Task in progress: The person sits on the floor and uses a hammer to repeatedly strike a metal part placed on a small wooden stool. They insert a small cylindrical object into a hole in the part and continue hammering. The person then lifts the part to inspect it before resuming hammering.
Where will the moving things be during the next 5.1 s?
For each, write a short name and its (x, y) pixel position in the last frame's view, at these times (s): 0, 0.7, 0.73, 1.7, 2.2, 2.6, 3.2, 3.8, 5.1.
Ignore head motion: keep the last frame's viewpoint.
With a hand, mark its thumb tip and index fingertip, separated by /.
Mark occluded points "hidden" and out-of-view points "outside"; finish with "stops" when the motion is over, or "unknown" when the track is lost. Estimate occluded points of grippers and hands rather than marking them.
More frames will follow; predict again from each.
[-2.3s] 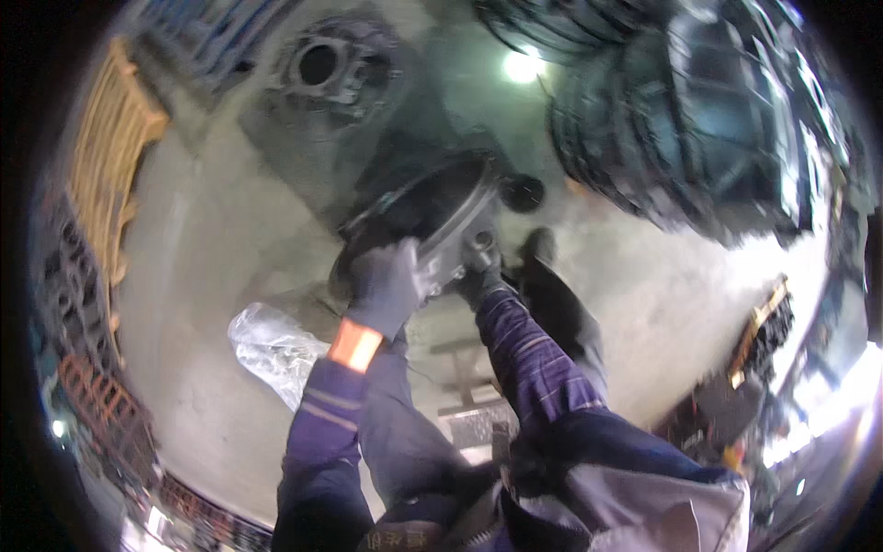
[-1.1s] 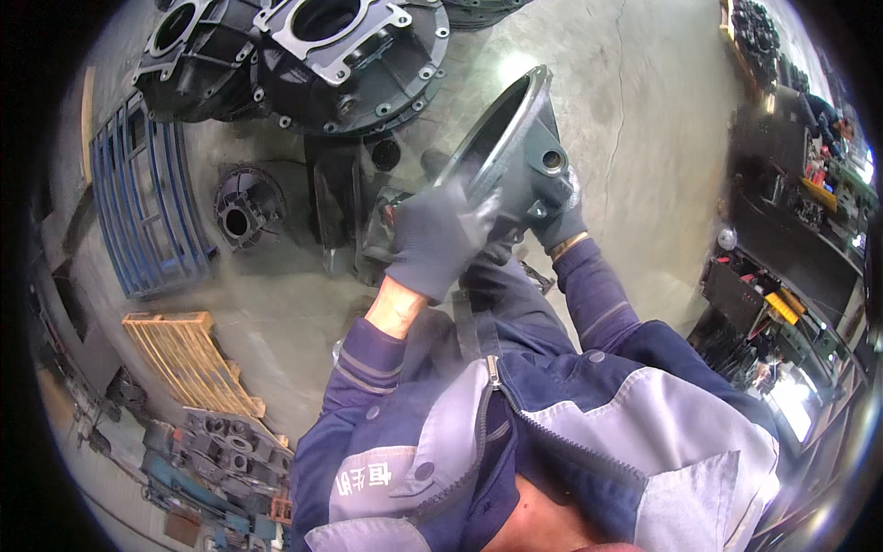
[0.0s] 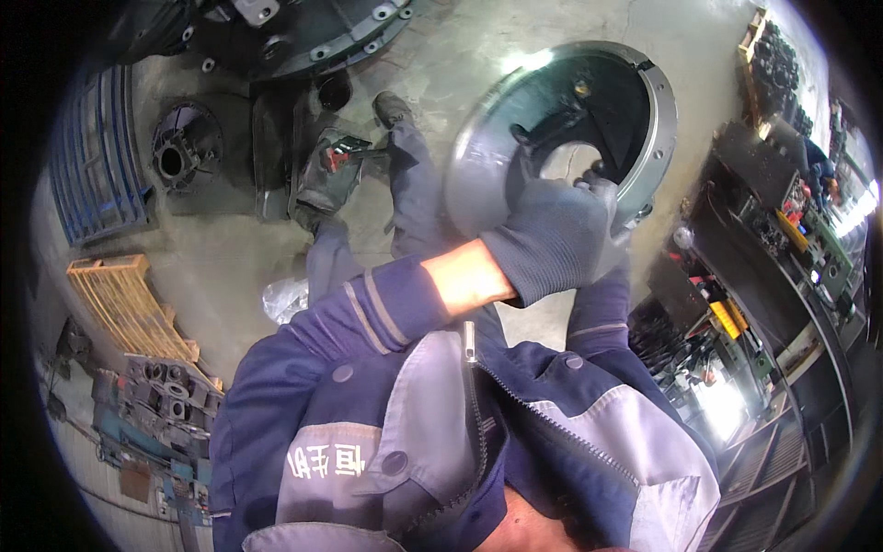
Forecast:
dark metal bell housing: (566, 145) (547, 163) (543, 158) hidden hidden hidden hidden hidden hidden
dark metal bell housing: (186, 145) (186, 145) (186, 145) (186, 145) (186, 145) (186, 145) (186, 145) (190, 151) (257, 194)
left hand: (619, 229)/(591, 205) (531, 143)/(496, 137) (522, 127)/(482, 125) outside outside outside (246, 208)/(246, 207) (220, 251)/(220, 255) (254, 221)/(253, 219)
right hand: (626, 167)/(610, 147) (595, 143)/(569, 127) (591, 141)/(565, 124) unknown

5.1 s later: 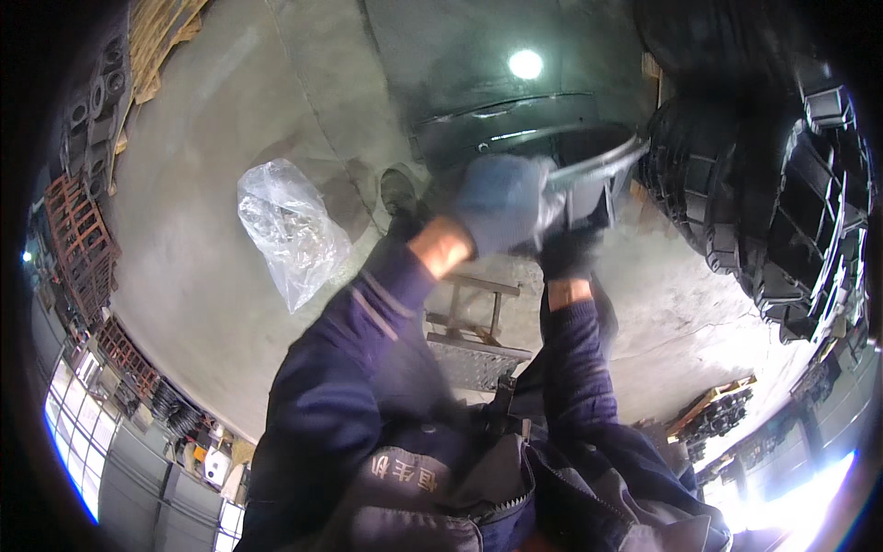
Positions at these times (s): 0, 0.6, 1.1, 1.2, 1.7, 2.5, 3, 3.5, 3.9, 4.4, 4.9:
dark metal bell housing: (577, 177) (525, 121) (508, 127) (511, 127) (490, 139) (487, 148) (506, 158) (509, 215) stops
small brass-lined bushing: hidden hidden hidden hidden hidden hidden (586, 147) (561, 216) (565, 206) (557, 210) (558, 201)
left hand: (561, 196)/(543, 180) (525, 106)/(504, 99) (495, 88)/(482, 78) (490, 74)/(470, 77) (477, 63)/(465, 54) (481, 67)/(469, 58) (503, 91)/(492, 80) (543, 217)/(559, 203) (550, 210)/(561, 192) (551, 216)/(562, 203) (535, 194)/(548, 185)
right hand: (568, 197)/(583, 174) (547, 143)/(542, 123) (566, 145)/(547, 126) (570, 145)/(551, 123) (549, 155)/(539, 147) (528, 186)/(530, 180) (567, 162)/(574, 151) (557, 234)/(570, 213) (558, 226)/(573, 199) (563, 225)/(571, 196) (565, 223)/(571, 196)

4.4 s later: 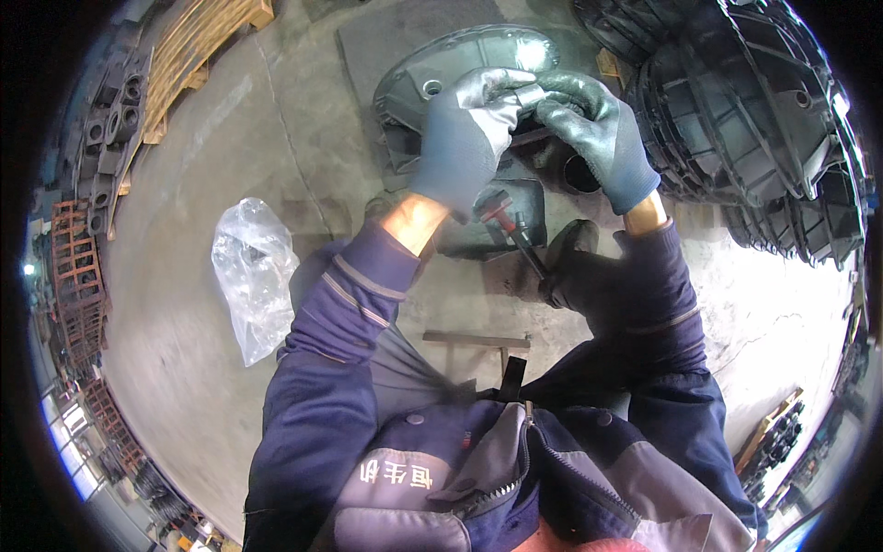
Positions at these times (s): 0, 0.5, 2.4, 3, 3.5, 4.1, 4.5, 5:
dark metal bell housing: (462, 62) (462, 62) (458, 129) (470, 78) (461, 97) (457, 98) (454, 99) (465, 84)
small brass-lined bushing: (530, 97) (531, 101) (577, 170) (512, 65) (428, 90) (433, 88) stops
left hand: (525, 104)/(532, 83) (502, 102)/(513, 82) (382, 46)/(375, 45) (419, 45)/(418, 58) stops
right hand: (543, 111)/(542, 85) (548, 120)/(545, 93) (578, 176)/(582, 170) (536, 79)/(530, 59) (448, 83)/(462, 62) (445, 83)/(463, 65) (444, 88)/(461, 65) (467, 100)/(480, 80)

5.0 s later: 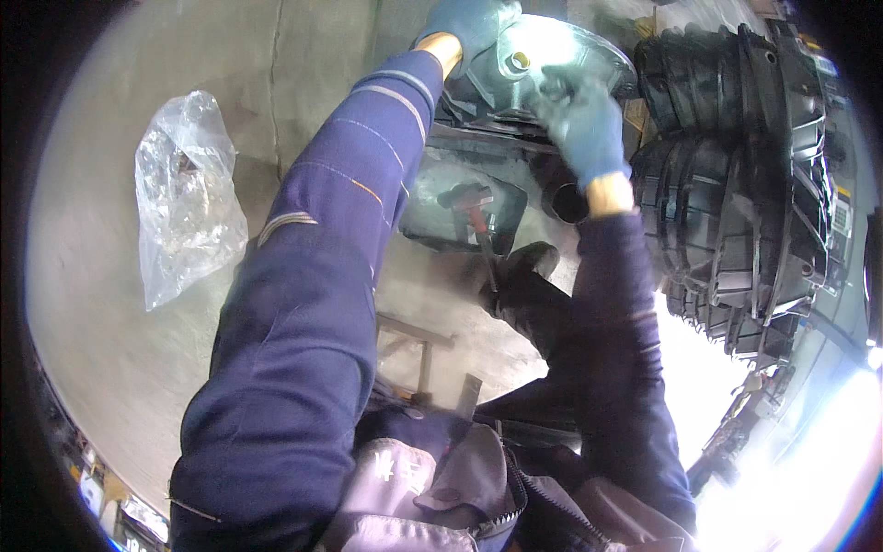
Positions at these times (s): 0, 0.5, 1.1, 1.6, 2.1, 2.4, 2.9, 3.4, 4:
dark metal bell housing: (535, 76) (532, 73) (536, 75) (541, 76) (542, 78) (522, 80) (493, 119) (488, 105) (537, 74)
red-handled hammer: (480, 225) (474, 225) (521, 204) (682, 101) (641, 79) (576, 100) (437, 233) (432, 238) (432, 238)
steel driver punch: (486, 228) (486, 228) (486, 228) (486, 228) (486, 228) (486, 228) (486, 228) (481, 224) (558, 87)
left hand: (514, 4)/(493, 18) (495, 0)/(473, 4) (509, 6)/(487, 14) (511, 9)/(489, 16) (513, 9)/(492, 18) (510, 6)/(494, 15) (502, 6)/(482, 11) outside/(471, 1) (511, 9)/(488, 17)
right hand: (535, 96)/(553, 82) (477, 265)/(483, 262) (502, 268)/(501, 270) (624, 181)/(614, 176) (600, 161)/(608, 170) (564, 174)/(565, 179) (435, 257)/(426, 263) (477, 231)/(485, 233) (567, 104)/(562, 101)

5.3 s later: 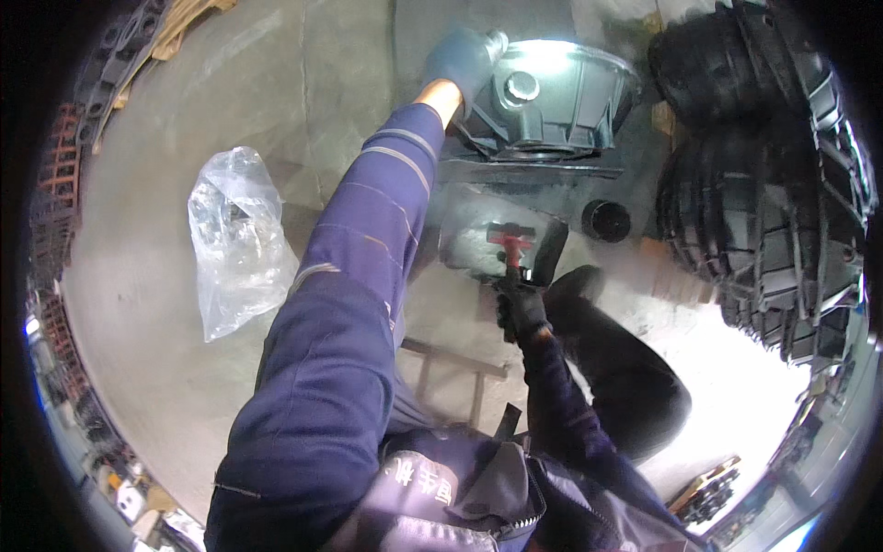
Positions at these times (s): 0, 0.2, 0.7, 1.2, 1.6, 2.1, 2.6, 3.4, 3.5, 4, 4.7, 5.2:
red-handled hammer: (513, 257) (633, 169) (633, 84) (612, 80) (574, 112) (575, 115) (615, 99) (727, 8) (729, 13) (733, 44) (735, 88) (823, 120)
left hand: (499, 35)/(481, 47) (507, 36)/(491, 47) (514, 34)/(498, 45) (514, 36)/(504, 48) (515, 36)/(500, 48) (510, 35)/(498, 50) (510, 34)/(501, 46) (514, 38)/(500, 54) (514, 35)/(499, 53) (513, 40)/(505, 50) (520, 40)/(503, 50) (510, 37)/(500, 51)
right hand: (502, 280)/(502, 285) (619, 238)/(616, 233) (635, 168)/(650, 162) (637, 151)/(636, 139) (604, 168)/(614, 161) (600, 170)/(614, 163) (608, 155)/(627, 150) (717, 109)/(727, 109) (764, 70)/(762, 77) (745, 90)/(742, 83) (633, 151)/(638, 146) (689, 114)/(681, 107)

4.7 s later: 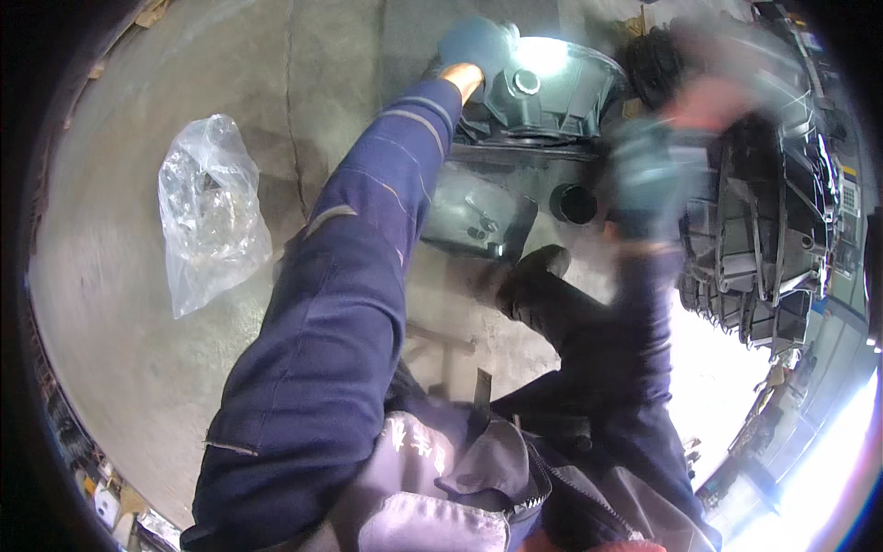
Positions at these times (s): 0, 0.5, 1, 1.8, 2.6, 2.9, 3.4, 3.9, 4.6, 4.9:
dark metal bell housing: (541, 91) (539, 91) (538, 94) (525, 97) (520, 99) (519, 98) (531, 87) (544, 88) (494, 115) (484, 124)
red-handled hammer: (711, 94) (787, 127) (793, 93) (466, 234) (474, 237) stops
left hand: (515, 31)/(496, 38) (506, 27)/(492, 38) (505, 31)/(491, 43) (441, 25)/(425, 31) (446, 44)/(433, 58) (448, 44)/(442, 53) (521, 13)/(489, 28) (584, 34)/(541, 36) (483, 16)/(448, 25) (485, 13)/(451, 20)
right hand: (615, 137)/(618, 133) (668, 110)/(661, 104) (679, 111)/(672, 119) (462, 236)/(460, 241) (485, 184)/(497, 175) (483, 160)/(487, 146) (565, 132)/(538, 120) (577, 133)/(547, 117) (549, 183)/(541, 188) (494, 249)/(498, 243)

